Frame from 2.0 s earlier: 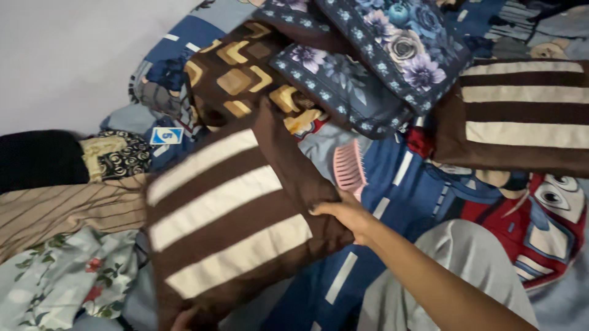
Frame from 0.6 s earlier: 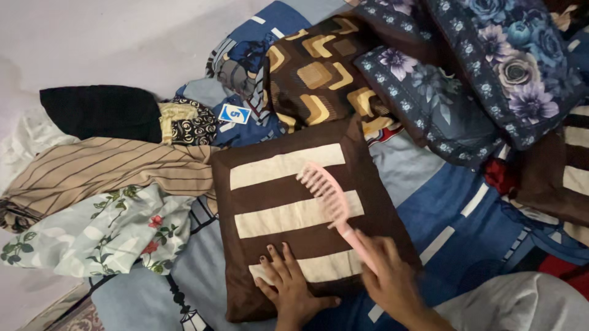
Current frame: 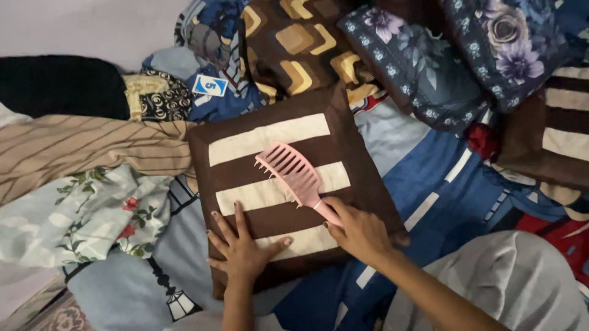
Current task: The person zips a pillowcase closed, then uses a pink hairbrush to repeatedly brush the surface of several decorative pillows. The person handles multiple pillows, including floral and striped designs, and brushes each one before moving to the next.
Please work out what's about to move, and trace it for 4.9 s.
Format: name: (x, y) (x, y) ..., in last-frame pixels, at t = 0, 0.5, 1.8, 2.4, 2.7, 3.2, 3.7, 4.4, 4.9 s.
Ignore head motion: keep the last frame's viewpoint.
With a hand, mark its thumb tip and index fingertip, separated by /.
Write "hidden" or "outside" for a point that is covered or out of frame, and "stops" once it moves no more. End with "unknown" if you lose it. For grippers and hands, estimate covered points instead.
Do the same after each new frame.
pink hairbrush: (304, 188) (293, 170) (319, 168) (322, 186) (310, 185) (323, 175) (393, 150) (473, 99) (473, 99)
blue floral pillow: (423, 60) (423, 60) (423, 60) (423, 60) (423, 60) (423, 60) (423, 60) (438, 56) (440, 43)
left hand: (290, 242)/(235, 204) (289, 245)/(232, 209) (286, 248)/(233, 210) (285, 242)/(254, 187) (274, 211)/(291, 170) (284, 206)/(289, 172) (393, 127)/(386, 113) (403, 115)/(368, 106) (434, 124)/(414, 113)
right hand: (328, 228)/(326, 204) (315, 216)/(313, 174) (330, 204)/(338, 170) (332, 224)/(338, 191) (325, 218)/(325, 186) (396, 123)/(401, 96) (477, 96)/(477, 59) (429, 128)/(438, 84) (488, 83)/(499, 66)

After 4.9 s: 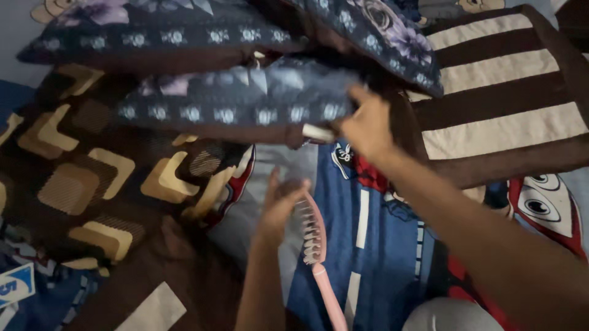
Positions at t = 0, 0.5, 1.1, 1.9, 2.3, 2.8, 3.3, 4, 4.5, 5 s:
blue floral pillow: (253, 92) (276, 125) (289, 225) (314, 265) (313, 261) (318, 252) (318, 254) (354, 298) stops
blue floral pillow: (368, 23) (368, 23) (368, 23) (368, 23) (333, 60) (339, 56) stops
brown-backed floral pillowcase: hidden (250, 155) (250, 155) (250, 155) (250, 155) (232, 157) (226, 155) (249, 298) outside outside
left hand: (304, 186)/(280, 167) (205, 196)/(215, 188) (234, 273)/(210, 249) (206, 265)/(199, 250) (210, 261)/(204, 246) (206, 260)/(199, 247) (207, 257)/(203, 246) (229, 325)/(217, 303) outside outside
right hand: (337, 119)/(338, 93) (340, 196)/(331, 179) outside/(352, 319) (226, 126)/(210, 54) (236, 132)/(231, 106) (254, 173)/(241, 157) (238, 170)/(239, 163) outside outside outside

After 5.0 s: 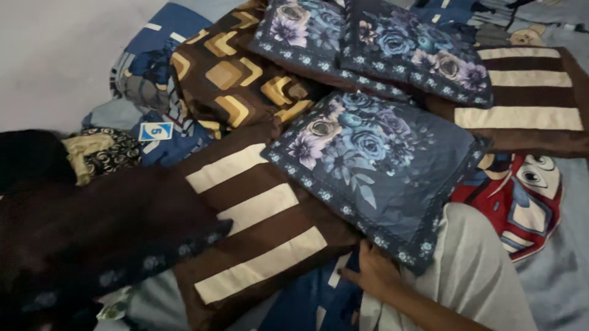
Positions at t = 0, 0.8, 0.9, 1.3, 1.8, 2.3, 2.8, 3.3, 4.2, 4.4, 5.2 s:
brown pillow with cream stripes: (253, 213) (253, 213) (253, 213) (253, 213) (253, 213) (253, 213) (253, 213) (231, 214) (260, 196) (257, 200) (265, 195)
pink hairbrush: hidden (351, 192) (344, 173) (314, 168) (321, 128) (273, 149) (277, 181) (288, 160) (346, 145) (341, 146) (264, 169)
blue floral pillow: (377, 161) (377, 142) (378, 134) (365, 132) (370, 104) (366, 133) stops
brown-backed floral pillowcase: (97, 239) (132, 244) (132, 244) (105, 249) (125, 271) (118, 272) stops
left hand: (220, 277)/(204, 259) (203, 284)/(180, 258) (238, 277)/(217, 249) (192, 291)/(169, 277) (178, 297)/(154, 288) (258, 239)/(227, 210) (232, 275)/(172, 267) (241, 272)/(190, 268) (236, 267)/(209, 266) (231, 279)/(210, 261) (247, 269)/(213, 240)
right hand: (338, 271)/(362, 236) (351, 204)/(341, 184) (346, 185)/(330, 168) (318, 185)/(322, 172) (335, 144)/(340, 147) (299, 180)/(301, 171) (294, 212)/(294, 192) (297, 202)/(313, 178) (343, 183)/(356, 157) (343, 184)/(354, 162) (295, 191)/(275, 165)

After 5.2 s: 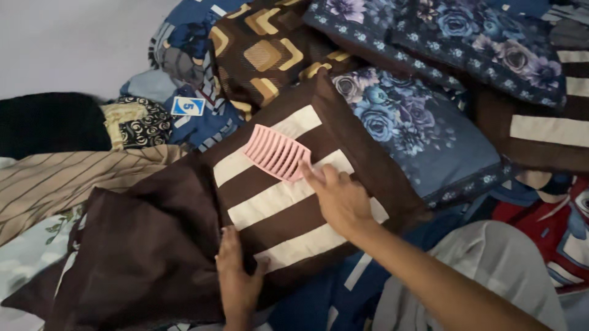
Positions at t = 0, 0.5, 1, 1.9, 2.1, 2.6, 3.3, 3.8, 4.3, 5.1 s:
brown pillow with cream stripes: (292, 191) (285, 197) (288, 203) (293, 221) (291, 223) (289, 222) (296, 215) stops
pink hairbrush: (293, 164) (284, 181) (293, 184) (311, 199) (308, 201) (306, 201) (251, 207) (242, 217) (300, 139) (291, 191)
left hand: (263, 262)/(233, 229) (244, 245)/(210, 232) (242, 231)/(239, 249) (249, 264)/(224, 269) (247, 267)/(233, 265) (252, 273)/(234, 259) (278, 251)/(248, 221) (283, 258)/(251, 229) stops
right hand: (323, 191)/(305, 160) (318, 208)/(294, 183) (324, 218)/(304, 188) (345, 240)/(323, 205) (342, 239)/(320, 207) (333, 237)/(314, 207) (283, 233)/(261, 205) (266, 233)/(250, 218) (322, 165)/(301, 144) (326, 211)/(301, 195)

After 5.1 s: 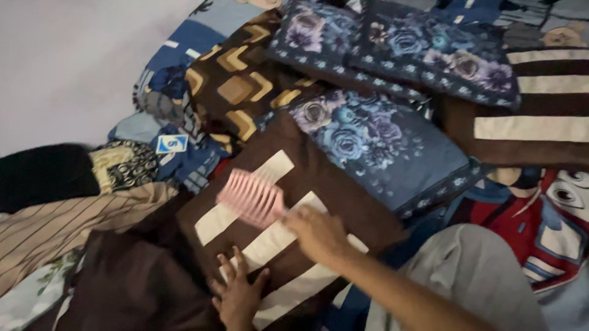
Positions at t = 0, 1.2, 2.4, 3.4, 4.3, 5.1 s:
pink hairbrush: (267, 207) (245, 244) (334, 160) (318, 154) (308, 135) (317, 136)
left hand: (270, 269)/(236, 247) (266, 278)/(218, 260) (267, 272)/(222, 258) (278, 270)/(235, 238) (283, 274)/(235, 239) (283, 270)/(236, 236)
right hand: (301, 222)/(276, 209) (274, 252)/(263, 244) (352, 188)/(353, 171) (349, 179)/(339, 155) (323, 166)/(309, 150) (344, 169)/(332, 148)

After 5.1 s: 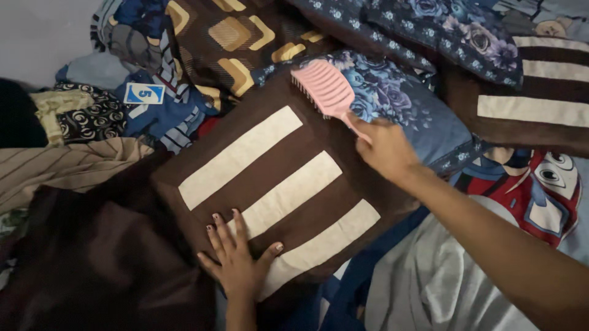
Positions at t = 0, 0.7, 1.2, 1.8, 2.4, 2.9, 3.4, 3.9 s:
brown pillow with cream stripes: (281, 198) (281, 198) (283, 196) (285, 194) (283, 210) stops
pink hairbrush: (335, 101) (357, 110) (247, 223) (255, 225) (310, 178) (337, 133) (301, 192) (355, 136)
left hand: (284, 245)/(233, 209) (282, 245)/(230, 213) (216, 246)/(184, 235) (239, 236)/(208, 220) (243, 245)/(211, 224) (283, 191)/(256, 165) (288, 204)/(267, 179) (290, 206)/(264, 178)
right hand: (361, 140)/(350, 116) (375, 147)/(368, 137) (284, 236)/(258, 229) (302, 251)/(273, 236) (343, 219)/(324, 200) (362, 169)/(347, 151) (335, 224)/(317, 202) (372, 166)/(369, 165)

